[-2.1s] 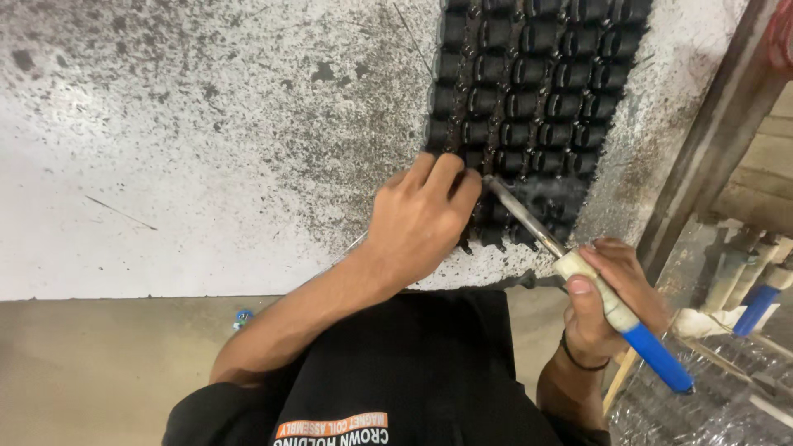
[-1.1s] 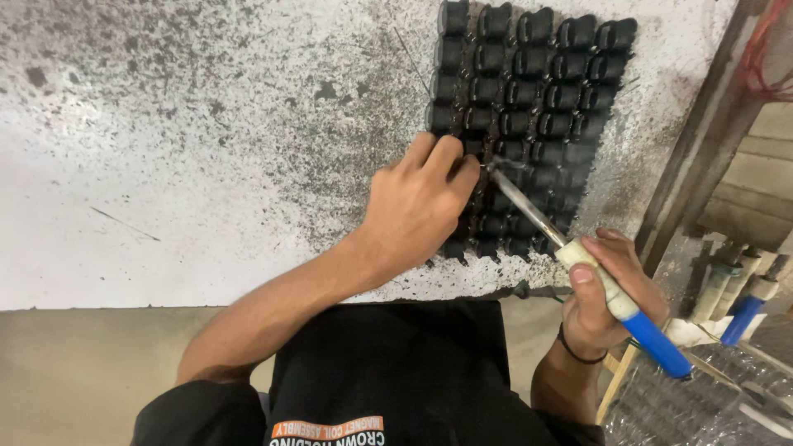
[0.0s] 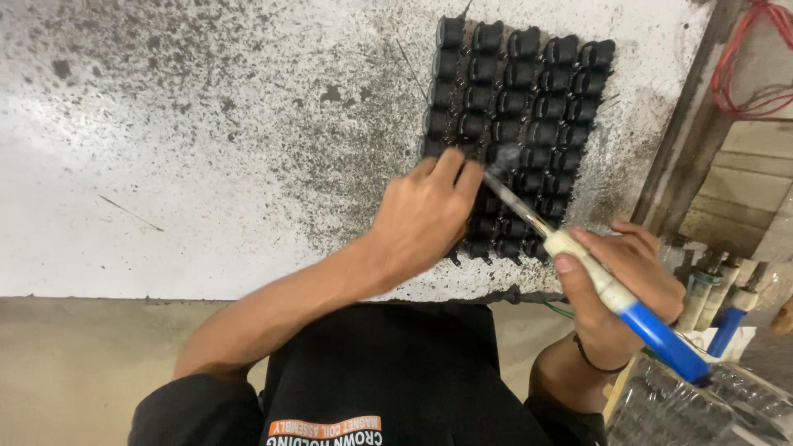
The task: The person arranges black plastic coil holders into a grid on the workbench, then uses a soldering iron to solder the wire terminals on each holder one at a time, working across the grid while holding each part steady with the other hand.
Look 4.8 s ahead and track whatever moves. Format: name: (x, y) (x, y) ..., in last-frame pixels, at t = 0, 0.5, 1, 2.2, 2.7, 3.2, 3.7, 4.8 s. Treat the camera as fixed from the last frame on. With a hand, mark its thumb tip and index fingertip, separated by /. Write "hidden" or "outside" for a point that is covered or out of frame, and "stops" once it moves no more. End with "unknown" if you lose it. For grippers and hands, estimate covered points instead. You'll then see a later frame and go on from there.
soldering iron with blue and cream handle: (572, 254) (576, 233) (573, 219) (584, 191) (598, 182) (597, 174) (596, 164) (608, 140)
thin solder wire: hidden (482, 146) hidden hidden outside hidden hidden hidden
left hand: (459, 199)/(474, 171) (450, 163)/(465, 147) (464, 165)/(475, 148) (472, 146)/(484, 126) (463, 85)/(492, 47) (473, 116)/(479, 100) (480, 116)/(487, 101) (484, 81)/(485, 69)
right hand: (564, 254)/(583, 229) (576, 234)/(588, 212) (560, 206)/(581, 196) (570, 181)/(593, 166) (605, 182)/(621, 160) (597, 175)/(612, 154) (589, 159)/(611, 145) (602, 137)/(619, 114)

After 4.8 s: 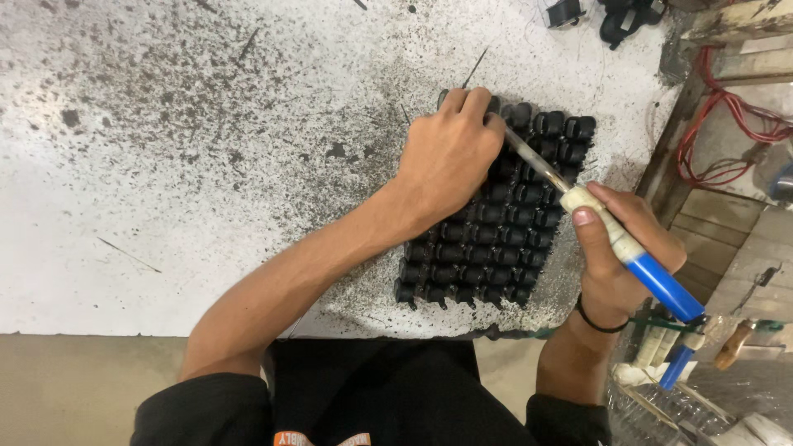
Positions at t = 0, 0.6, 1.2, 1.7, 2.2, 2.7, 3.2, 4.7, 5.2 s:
soldering iron with blue and cream handle: (585, 207) (587, 194) (631, 263) (608, 370) (643, 313) stops
soldering iron with teal collar: (662, 324) (662, 324) (662, 324) (662, 324) (669, 331) (616, 361) (519, 218) (482, 372) (485, 379)
thin solder wire: hidden hidden (523, 71) hidden hidden hidden hidden (405, 296) (410, 293)
left hand: (477, 137)/(479, 126) (481, 137)/(488, 122) (478, 93)/(495, 83) (477, 317)/(491, 313) (477, 312)/(491, 307) (489, 317)/(497, 313) (507, 278)/(521, 270) (379, 308)/(398, 295) (399, 318)/(413, 301)
right hand: (580, 206)/(595, 187) (577, 193)/(598, 176) (635, 277)/(655, 259) (647, 397)/(636, 368) (656, 345)/(673, 340) (634, 363)/(654, 362) (441, 272)/(454, 249) (482, 386)/(491, 356) (475, 383)/(490, 359)

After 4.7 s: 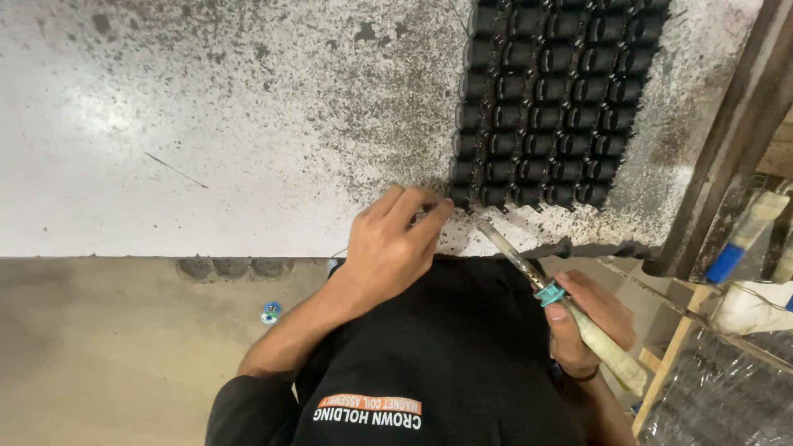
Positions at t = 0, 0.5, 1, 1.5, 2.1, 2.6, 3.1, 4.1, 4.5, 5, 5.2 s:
soldering iron with teal collar: (554, 299) (557, 300) (577, 278) (557, 276) (583, 257) (573, 252) (584, 251) (600, 216) (602, 205) (588, 198) (584, 196)
thin solder wire: (456, 208) (462, 198) (468, 187) (471, 178) (474, 168) (480, 169) (480, 157) (481, 128) (492, 111) (495, 114) hidden
left hand: (429, 227)/(448, 206) (452, 240)/(466, 217) (438, 202)/(452, 168) (460, 218)/(467, 195) (451, 197)/(463, 156) (453, 194)/(463, 167) (446, 202)/(464, 168) (449, 168)/(461, 140) (458, 134)/(472, 102) (463, 139)/(469, 124) (464, 138)/(470, 123)
right hand: (555, 308)/(563, 277) (547, 299)/(563, 274) (583, 283)/(591, 252) (546, 277)/(560, 251) (588, 262)/(595, 231) (573, 253)/(582, 223) (578, 248)/(591, 220) (596, 213)/(607, 185) (612, 209)/(621, 177) (584, 195)/(596, 174) (577, 197)/(594, 170)

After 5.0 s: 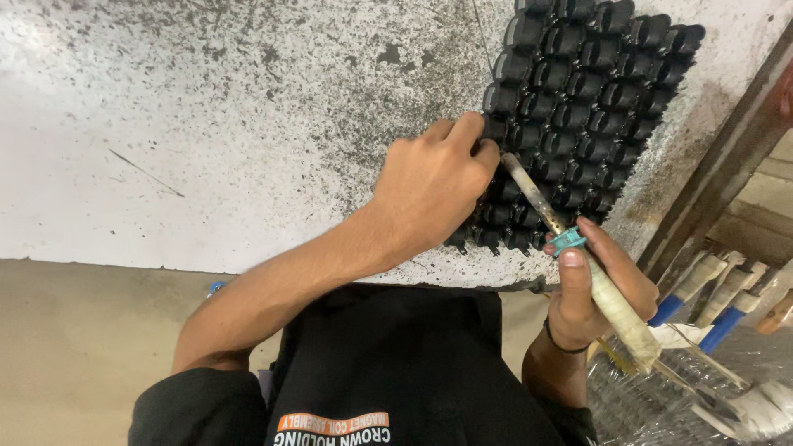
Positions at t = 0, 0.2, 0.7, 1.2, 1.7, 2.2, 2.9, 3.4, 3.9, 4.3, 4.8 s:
soldering iron with teal collar: (571, 245) (569, 244) (561, 242) (564, 236) (562, 233) (567, 233) (575, 233) (565, 298) (547, 303) (544, 303) (604, 239)
left hand: (465, 171)/(473, 158) (465, 169)/(474, 156) (472, 166)/(479, 154) (470, 157)/(473, 149) (473, 158)/(481, 147) (477, 154)/(486, 145) (473, 154)/(483, 143) (439, 209)/(448, 190) (453, 245)/(458, 223) (452, 236)/(460, 219) (517, 103)/(544, 77)
right hand: (573, 249)/(584, 226) (566, 250)/(584, 225) (558, 242)/(576, 223) (562, 237)/(578, 213) (556, 232)/(577, 209) (566, 232)/(585, 210) (576, 236)/(590, 208) (570, 307)/(582, 276) (550, 309)/(559, 277) (545, 306)/(559, 280) (615, 259)/(626, 217)

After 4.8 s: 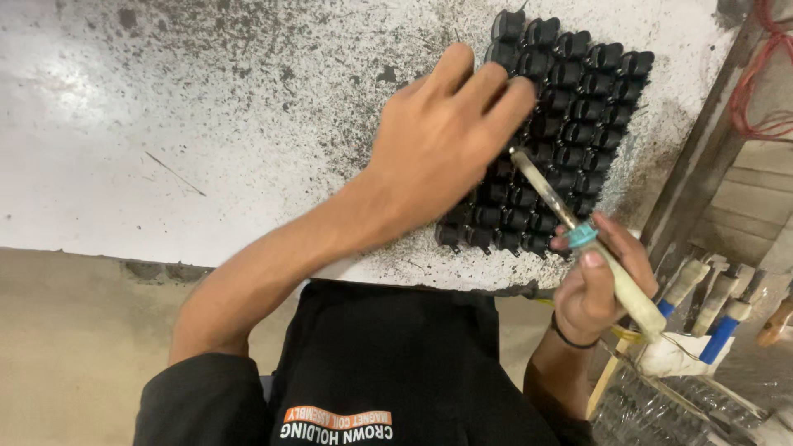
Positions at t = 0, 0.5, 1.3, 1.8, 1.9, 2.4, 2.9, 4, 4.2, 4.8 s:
soldering iron with teal collar: (585, 240) (577, 219) (590, 209) (582, 194) (578, 193) (605, 187) (598, 171) (620, 139) (612, 133) (607, 123)
thin solder wire: hidden hidden hidden (512, 113) (512, 111) (515, 100) (517, 89) hidden hidden hidden
left hand: (494, 113)/(514, 89) (469, 147)/(476, 139) (493, 92)/(514, 66) (481, 134)/(483, 122) (485, 135)/(488, 123) (495, 108)/(517, 86) (484, 106)/(488, 92) outside (508, 48)/(519, 29) (508, 72)/(508, 66)
right hand: (596, 258)/(603, 220) (591, 227)/(592, 198) (608, 217)/(607, 185) (594, 201)/(608, 174) (585, 196)/(595, 172) (620, 187)/(623, 157) (615, 181)/(623, 152) (636, 143)/(631, 114) (631, 136)/(627, 112) (612, 121)/(616, 99)

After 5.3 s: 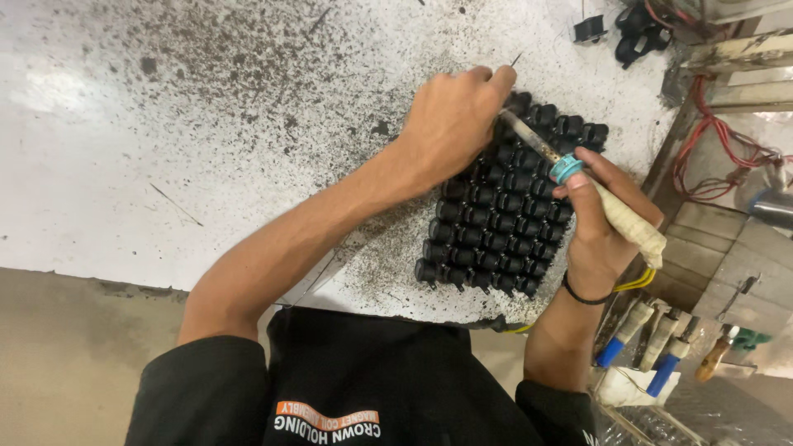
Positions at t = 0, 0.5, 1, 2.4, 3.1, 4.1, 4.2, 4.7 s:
soldering iron with blue and cream handle: (636, 317) (636, 317) (636, 317) (578, 355) (533, 295) (632, 318) stops
soldering iron with teal collar: (570, 172) (616, 293) (623, 391) (647, 318) stops
soldering iron with plain cream handle: (664, 327) (664, 327) (664, 327) (664, 327) (664, 327) (624, 378) (584, 369) (539, 285)
thin solder wire: hidden (555, 93) (465, 322) (476, 322) (535, 341) (487, 313) (495, 320) (531, 317)
left hand: (486, 109)/(495, 85) (495, 133)/(525, 123) (457, 317)/(467, 317) (475, 319)/(480, 318) (524, 338)/(534, 336) (484, 313)/(487, 313) (493, 319)/(496, 318) (524, 317)/(533, 313)
right hand: (576, 176)/(585, 152) (624, 310)/(645, 296) (653, 414)/(651, 395) (561, 366)/(574, 374) (525, 325)/(550, 321) (617, 382)/(624, 389) (579, 383)/(583, 380) (449, 337)/(474, 317)

